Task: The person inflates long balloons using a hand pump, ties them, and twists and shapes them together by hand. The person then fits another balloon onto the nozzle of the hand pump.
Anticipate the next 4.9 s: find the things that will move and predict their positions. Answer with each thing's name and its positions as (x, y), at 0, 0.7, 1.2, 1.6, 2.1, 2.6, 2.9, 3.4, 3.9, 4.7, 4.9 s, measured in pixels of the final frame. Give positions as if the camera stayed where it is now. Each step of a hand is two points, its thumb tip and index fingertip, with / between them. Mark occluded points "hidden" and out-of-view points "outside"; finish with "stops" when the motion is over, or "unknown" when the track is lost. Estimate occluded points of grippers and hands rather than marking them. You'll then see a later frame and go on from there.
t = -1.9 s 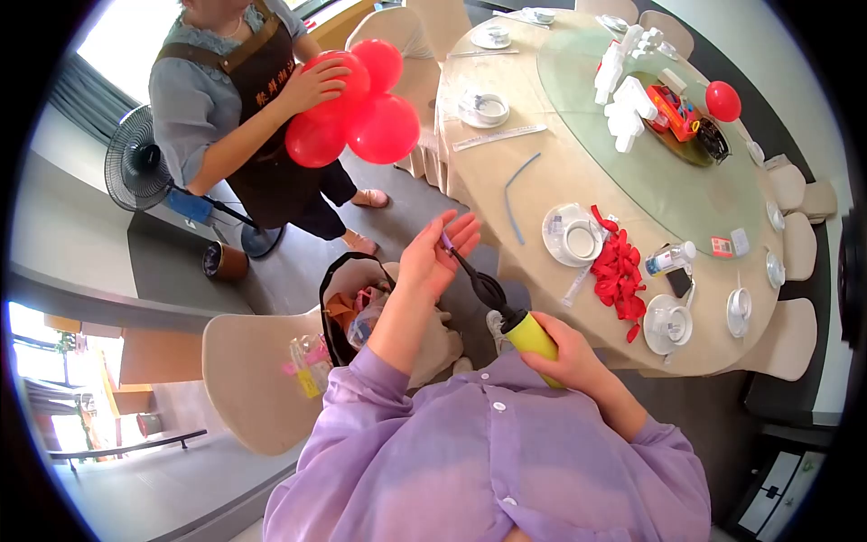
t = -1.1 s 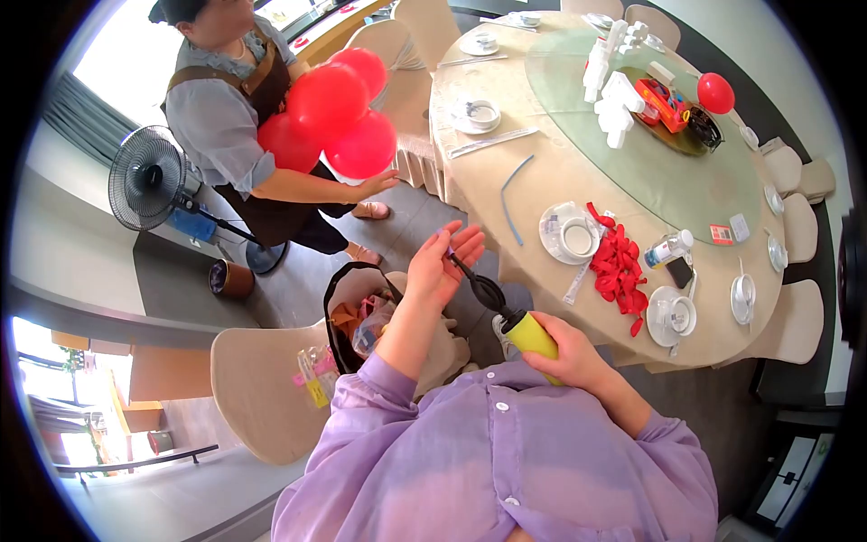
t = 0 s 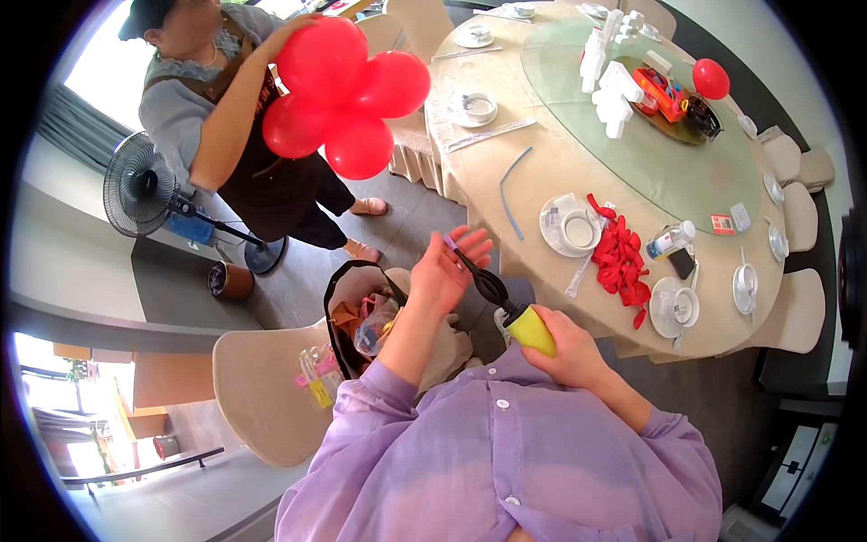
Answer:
yellow hand pump: (524, 325) (516, 325) (517, 324) (515, 324) (512, 335) (498, 341) (482, 334) (532, 360) (518, 342) (502, 346) (511, 356)
long purple balloon: (450, 243) (450, 243) (450, 243) (451, 251) (453, 268) (439, 278) (425, 264) (469, 264) (472, 278) (464, 296) (462, 297)
left hand: (446, 233)/(466, 228) (444, 248)/(466, 250) (452, 241)/(474, 245) (447, 247)/(470, 254) (459, 270)/(481, 277) (448, 277)/(459, 287) (436, 260)/(445, 270) (481, 267)/(488, 276) (483, 280)/(493, 291) (473, 293)/(480, 299) (481, 301)/(487, 308)
right hand: (528, 352)/(538, 307) (516, 351)/(526, 307) (514, 344)/(523, 307) (512, 345)/(521, 308) (509, 355)/(519, 320) (494, 363)/(504, 329) (481, 367)/(491, 356) (535, 392)/(541, 386) (518, 368)/(527, 362) (506, 370)/(514, 369) (508, 376)/(515, 377)

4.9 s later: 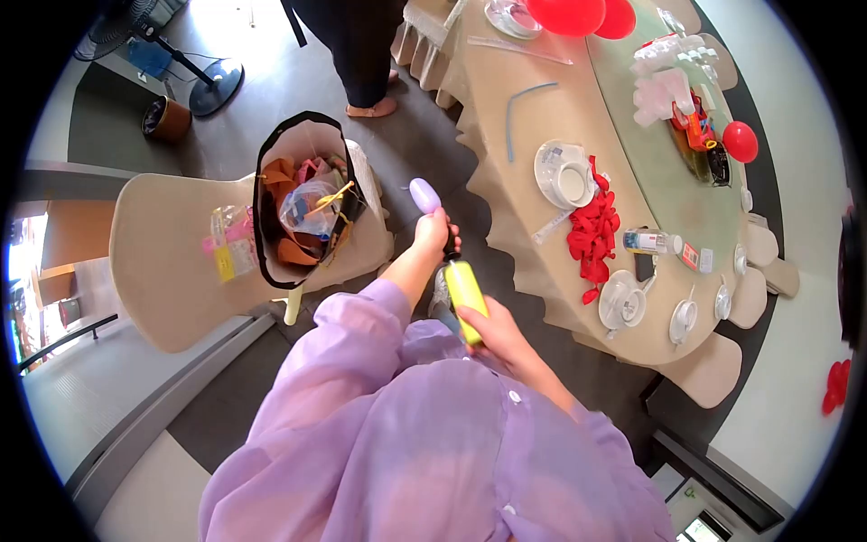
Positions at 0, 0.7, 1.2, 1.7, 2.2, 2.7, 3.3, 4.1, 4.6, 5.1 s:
yellow hand pump: (462, 283) (462, 292) (472, 304) (487, 329) (458, 311) (447, 306) (492, 352) (480, 348) (472, 354) (433, 367)
long purple balloon: (424, 195) (428, 207) (434, 217) (435, 226) (426, 223) (425, 228) (451, 233) (452, 249) (440, 254) (411, 273)
left hand: (444, 208)/(449, 218) (448, 226)/(454, 236) (457, 236)/(461, 243) (456, 243)/(462, 251) (446, 241)/(452, 251) (447, 252)/(452, 261) (478, 267)/(481, 276) (474, 272)/(476, 281) (456, 269)/(459, 277) (433, 288)/(436, 295)
right hand: (461, 307)/(464, 310) (457, 314)/(459, 315) (472, 321)/(471, 329) (483, 337)/(482, 345) (460, 322)/(459, 330) (442, 314)/(440, 325) (493, 360)/(484, 372) (487, 365)/(478, 374) (472, 370)/(465, 380) (430, 389)/(424, 398)

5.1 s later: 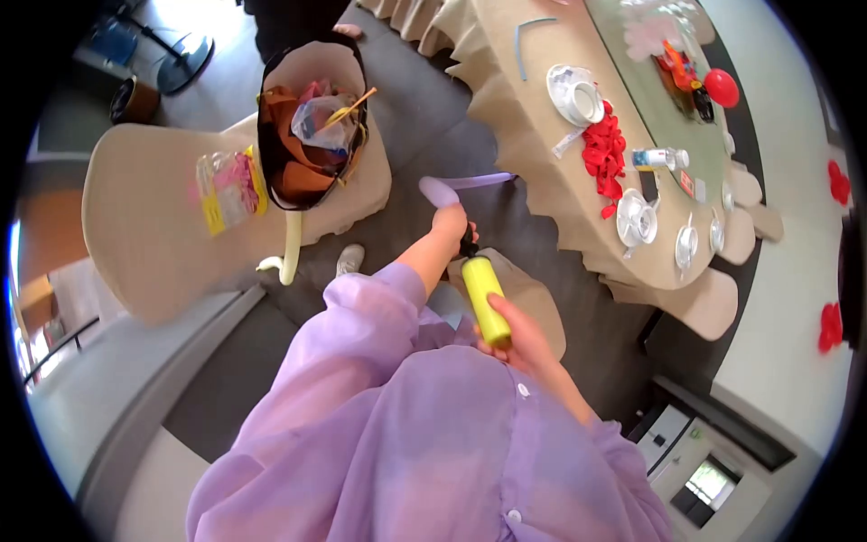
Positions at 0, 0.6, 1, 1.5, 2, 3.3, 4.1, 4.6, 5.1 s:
yellow hand pump: (480, 280) (449, 307) (455, 309) (447, 332) (426, 316) (506, 231) (555, 44) (548, 53) (548, 53)
long purple balloon: (436, 188) (429, 190) (436, 188) (425, 204) (401, 220) (442, 130) (457, 94) (457, 84) (441, 115)
left hand: (462, 202)/(466, 209) (455, 229)/(455, 238) (469, 234)/(469, 243) (453, 233)/(455, 244) (424, 240)/(427, 252) (391, 186)/(377, 212) (450, 167)/(456, 198) (449, 175)/(437, 184) (449, 241)/(439, 249)
right hand: (493, 295)/(482, 311) (439, 335)/(428, 345) (449, 338)/(433, 347) (437, 360)/(422, 367) (408, 334)/(402, 345) (501, 256)/(501, 248) (536, 50)/(547, 47) (454, 167)/(438, 181) (453, 198)/(444, 208)

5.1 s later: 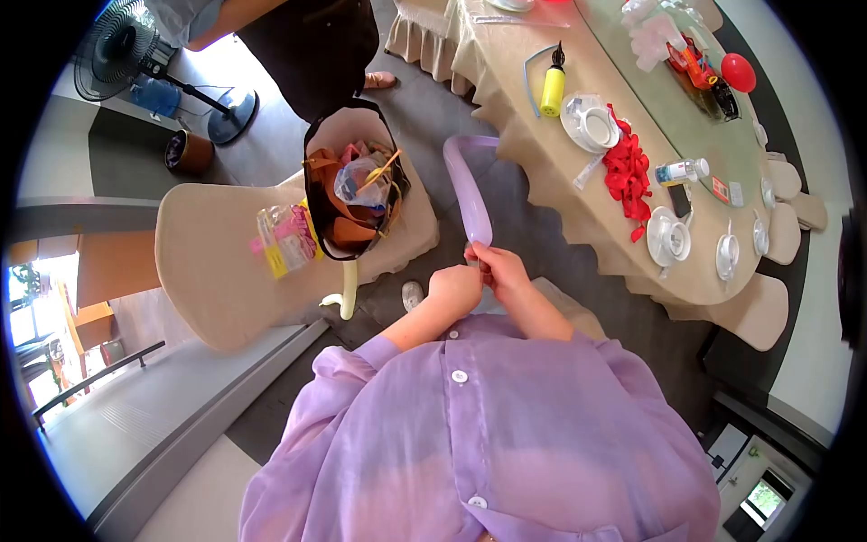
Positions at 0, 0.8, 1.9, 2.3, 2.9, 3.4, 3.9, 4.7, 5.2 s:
long purple balloon: (458, 169) (454, 278) (513, 339) (541, 309) (537, 247) (552, 235) (561, 242) (568, 243) (567, 246)
left hand: (475, 281)/(468, 288) (532, 323)/(527, 326) (527, 325)/(532, 318) (503, 293)/(509, 287) (476, 292)/(490, 286) (479, 298)/(501, 259) (482, 307)/(506, 271) (494, 296)/(509, 270) (479, 289)/(509, 278)
right hand: (476, 243)/(470, 252) (537, 340)/(544, 346) (525, 291)/(527, 308) (510, 266)/(509, 280) (499, 280)/(504, 281) (514, 260)/(518, 259) (511, 282)/(517, 280) (508, 274)/(517, 270) (513, 282)/(521, 279)

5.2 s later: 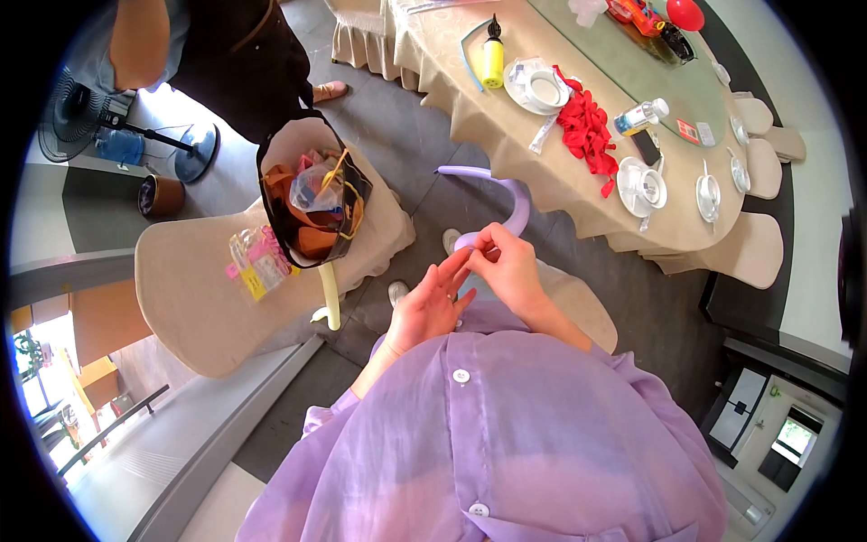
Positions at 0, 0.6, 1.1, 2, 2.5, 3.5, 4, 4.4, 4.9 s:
long purple balloon: (520, 206) (517, 205) (505, 205) (451, 215) (471, 235) (426, 267) (392, 301) (405, 282) (443, 264)
left hand: (433, 266)/(466, 250) (438, 277)/(445, 263) (402, 267)/(392, 250) (409, 289)/(406, 276) (410, 237)/(414, 222) (390, 234)/(382, 229) (421, 261)/(414, 257) (393, 203)/(390, 219) (372, 194)/(414, 187)
right hand: (473, 254)/(481, 249) (461, 244)/(447, 236) (419, 277)/(417, 257) (426, 263)/(431, 262) (426, 166)/(427, 169) (418, 189)/(422, 194) (412, 211)/(416, 215) (405, 202)/(408, 206) (417, 200)/(420, 193)

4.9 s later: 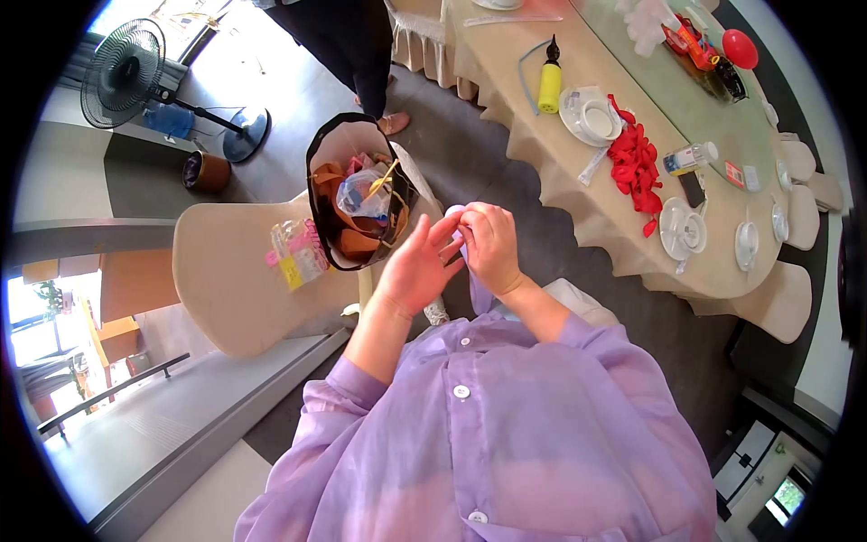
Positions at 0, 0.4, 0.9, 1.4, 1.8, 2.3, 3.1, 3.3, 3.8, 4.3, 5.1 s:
long purple balloon: (480, 291) (479, 293) (480, 300) (475, 297) (466, 290) (451, 295) (433, 205) (373, 174) (216, 267) (253, 319) (284, 317)
left hand: (419, 215)/(461, 212) (443, 229)/(466, 212) (461, 247)/(470, 220) (459, 253)/(472, 229) (436, 260)/(465, 244) (428, 267)/(429, 261) (433, 252)/(427, 224) (381, 190)/(387, 187) (74, 237)/(115, 180) (97, 323)/(121, 286) (68, 325)/(79, 299)
right hand: (462, 225)/(466, 219) (466, 225)/(474, 222) (471, 232)/(478, 230) (473, 237)/(479, 234) (484, 234)/(487, 234) (438, 294)/(431, 258) (583, 80)/(560, 77) (585, 100)/(614, 78) (427, 277)/(446, 187) (328, 322)/(324, 287) (399, 320)/(405, 297)

